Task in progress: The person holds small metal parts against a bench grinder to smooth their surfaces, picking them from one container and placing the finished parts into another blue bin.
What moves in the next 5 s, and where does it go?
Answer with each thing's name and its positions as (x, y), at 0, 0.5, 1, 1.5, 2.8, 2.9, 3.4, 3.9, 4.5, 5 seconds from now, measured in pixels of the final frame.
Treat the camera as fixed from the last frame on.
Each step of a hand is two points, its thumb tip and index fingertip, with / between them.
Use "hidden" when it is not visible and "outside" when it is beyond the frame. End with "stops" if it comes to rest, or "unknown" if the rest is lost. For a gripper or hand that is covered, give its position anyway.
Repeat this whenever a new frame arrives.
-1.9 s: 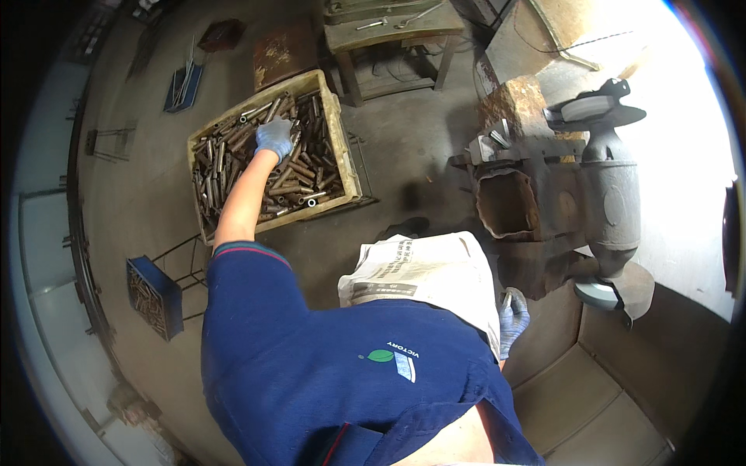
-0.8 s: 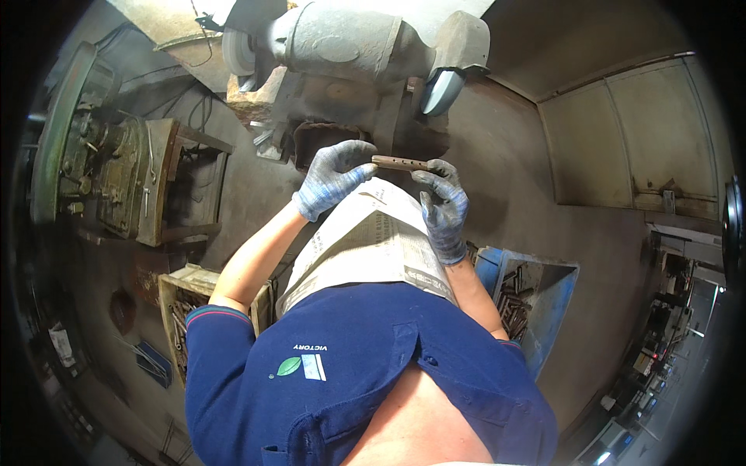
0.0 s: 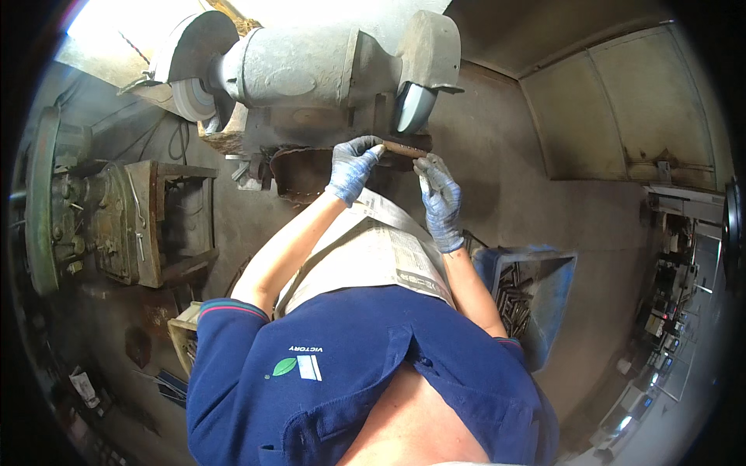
small perforated metal tube: (404, 149) (415, 143) (396, 140) (390, 137) (406, 161) (406, 159) (413, 143) (386, 137) (395, 137) (389, 150)
left hand: (383, 149)/(384, 145) (397, 139)/(399, 138) (379, 138)/(381, 137) (371, 132)/(374, 133) (382, 157)/(381, 155) (383, 159)/(383, 153) (395, 140)/(398, 141) (366, 132)/(370, 135) (378, 131)/(381, 134) (364, 148)/(367, 146)
right hand: (423, 175)/(419, 163) (432, 160)/(431, 153) (419, 156)/(413, 149) (411, 152)/(404, 148) (418, 196)/(424, 173) (419, 191)/(421, 173) (434, 162)/(430, 153) (405, 154)/(404, 147) (416, 154)/(409, 150) (409, 177)/(406, 162)

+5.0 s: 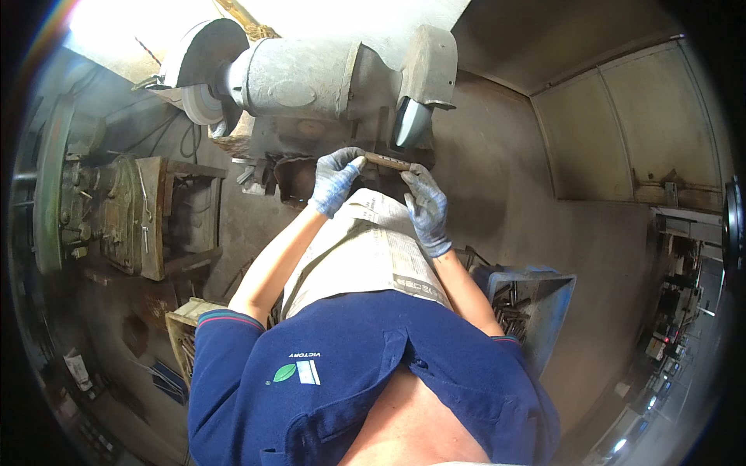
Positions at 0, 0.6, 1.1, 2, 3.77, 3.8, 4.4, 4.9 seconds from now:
small perforated metal tube: (387, 162) (419, 211) (508, 319) hidden hidden hidden hidden hidden
small perforated metal tube: hidden hidden hidden hidden (381, 199) (382, 199) (405, 161) (410, 156)
left hand: (363, 159)/(366, 157) (391, 204)/(399, 196) (317, 205)/(321, 203) (214, 344)/(210, 343) (351, 199)/(354, 191) (352, 198)/(355, 190) (381, 160)/(384, 157) (393, 152)/(395, 149)
right hand: (405, 190)/(403, 175) (414, 261)/(433, 232) (507, 332)/(513, 328) (411, 230)/(411, 221) (393, 226)/(394, 213) (394, 225)/(395, 213) (416, 190)/(419, 177) (424, 174)/(425, 165)

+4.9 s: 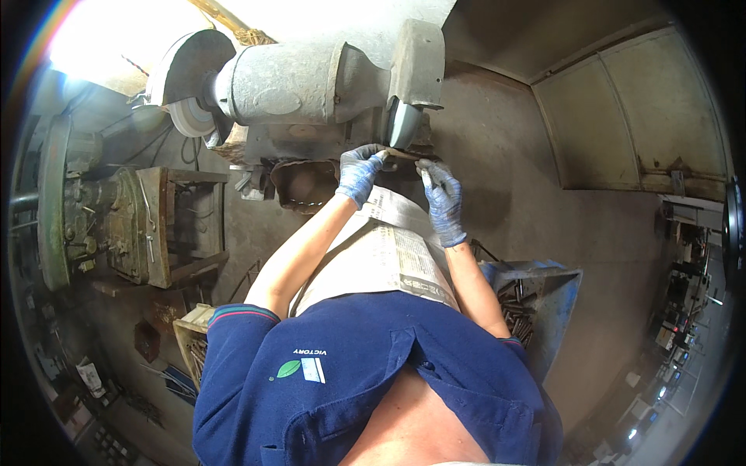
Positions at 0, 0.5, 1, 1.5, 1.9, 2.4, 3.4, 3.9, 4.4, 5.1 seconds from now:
small perforated metal tube: (404, 155) (396, 154) (386, 149) (381, 165) (385, 180) (392, 174) (402, 164) (404, 159) (402, 152) (409, 153)
left hand: (387, 152)/(389, 149) (378, 150)/(381, 149) (370, 145)/(373, 147) (357, 168)/(359, 164) (354, 183)/(360, 175) (363, 174)/(367, 169) (379, 165)/(379, 161) (382, 157)/(384, 156) (384, 150)/(386, 150) (389, 147)/(391, 148)
right hand: (420, 173)/(421, 164) (416, 169)/(414, 162) (404, 166)/(400, 165) (399, 192)/(399, 174) (399, 225)/(407, 193) (407, 213)/(412, 188) (424, 191)/(419, 177) (420, 182)/(421, 170) (425, 169)/(420, 162) (428, 167)/(424, 163)

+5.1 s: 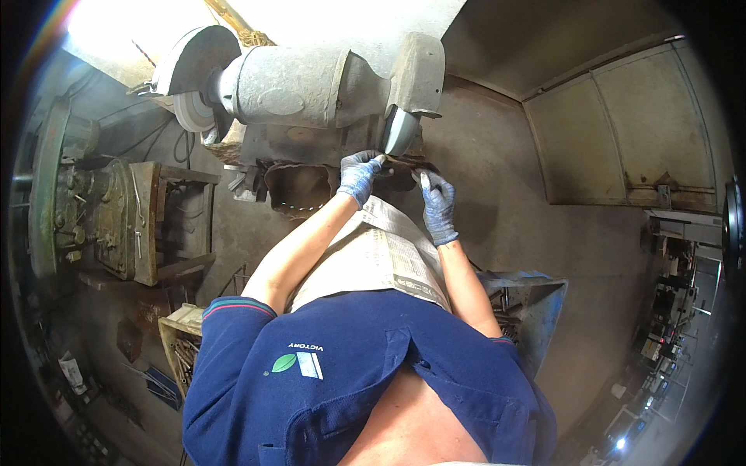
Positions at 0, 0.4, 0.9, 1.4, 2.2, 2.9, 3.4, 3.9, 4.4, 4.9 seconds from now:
small perforated metal tube: (403, 162) (380, 156) (384, 180) (411, 227) hidden hidden hidden hidden hidden hidden
small perforated metal tube: hidden hidden hidden hidden hidden hidden (186, 326) (300, 264) (344, 230) (379, 196)
left hand: (384, 155)/(386, 156) (362, 151)/(365, 154) (356, 182)/(360, 175) (383, 220)/(388, 211) (228, 271)/(231, 268) (208, 335)/(203, 333) (189, 326)/(185, 321) (287, 253)/(311, 244) (339, 205)/(349, 211) (350, 195)/(354, 189)
right hand: (421, 177)/(417, 172) (399, 172)/(395, 166) (393, 215)/(401, 192) (399, 277)/(423, 247) (476, 259)/(481, 249) (438, 228)/(439, 218) (427, 247)/(424, 239) (329, 290)/(324, 260) (361, 255)/(363, 238) (394, 219)/(394, 210)

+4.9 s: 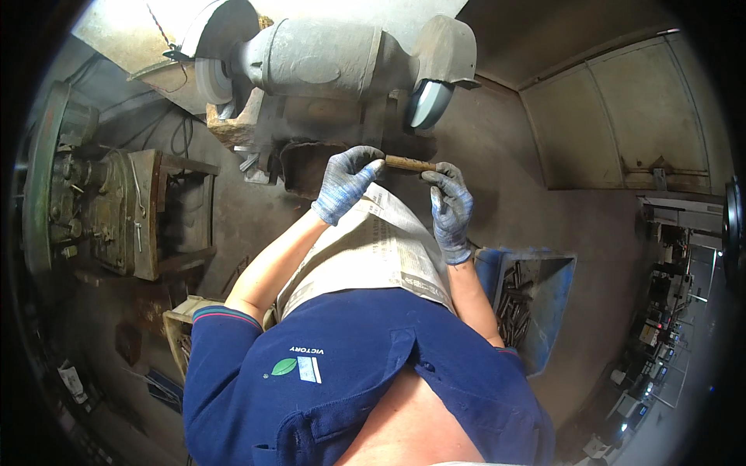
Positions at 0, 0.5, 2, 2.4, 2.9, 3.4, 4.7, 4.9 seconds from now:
small perforated metal tube: (409, 164) (421, 143) (405, 133) (394, 130) (421, 151) (424, 149) (413, 137) (418, 137)
left hand: (380, 164)/(382, 159) (398, 140)/(400, 138) (389, 129)/(392, 129) (375, 131)/(377, 129) (390, 150)/(394, 145) (399, 144)/(399, 144) (398, 131)/(400, 133) (402, 131)/(403, 132)
right hand: (426, 186)/(425, 177) (439, 163)/(436, 155) (427, 149)/(420, 145) (417, 151)/(410, 143) (433, 198)/(441, 166) (439, 191)/(443, 165) (434, 153)/(429, 147) (438, 153)/(432, 147)

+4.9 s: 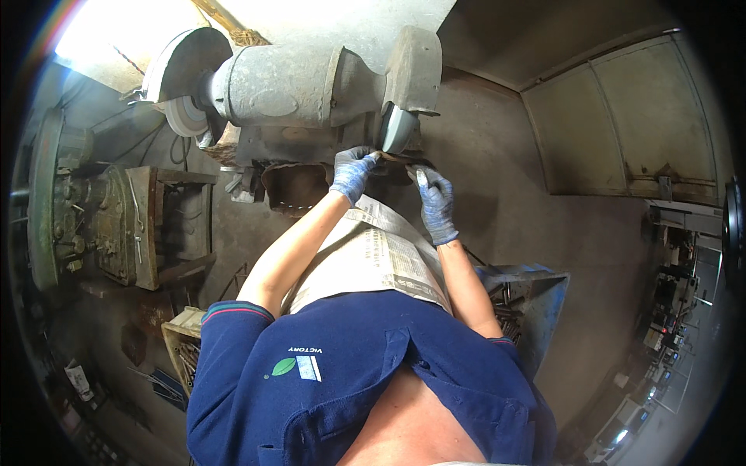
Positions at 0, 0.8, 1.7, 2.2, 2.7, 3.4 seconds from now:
small perforated metal tube: (397, 158) (385, 181) hidden hidden hidden hidden
left hand: (380, 152)/(382, 153) (357, 180)/(359, 173) (276, 217)/(278, 212) (193, 341)/(193, 336) (216, 345)/(214, 343) (196, 297)/(203, 277)
right hand: (417, 174)/(412, 168) (395, 217)/(400, 195) (496, 313)/(503, 308) (409, 245)/(406, 237) (392, 236)/(389, 230) (352, 258)/(337, 250)

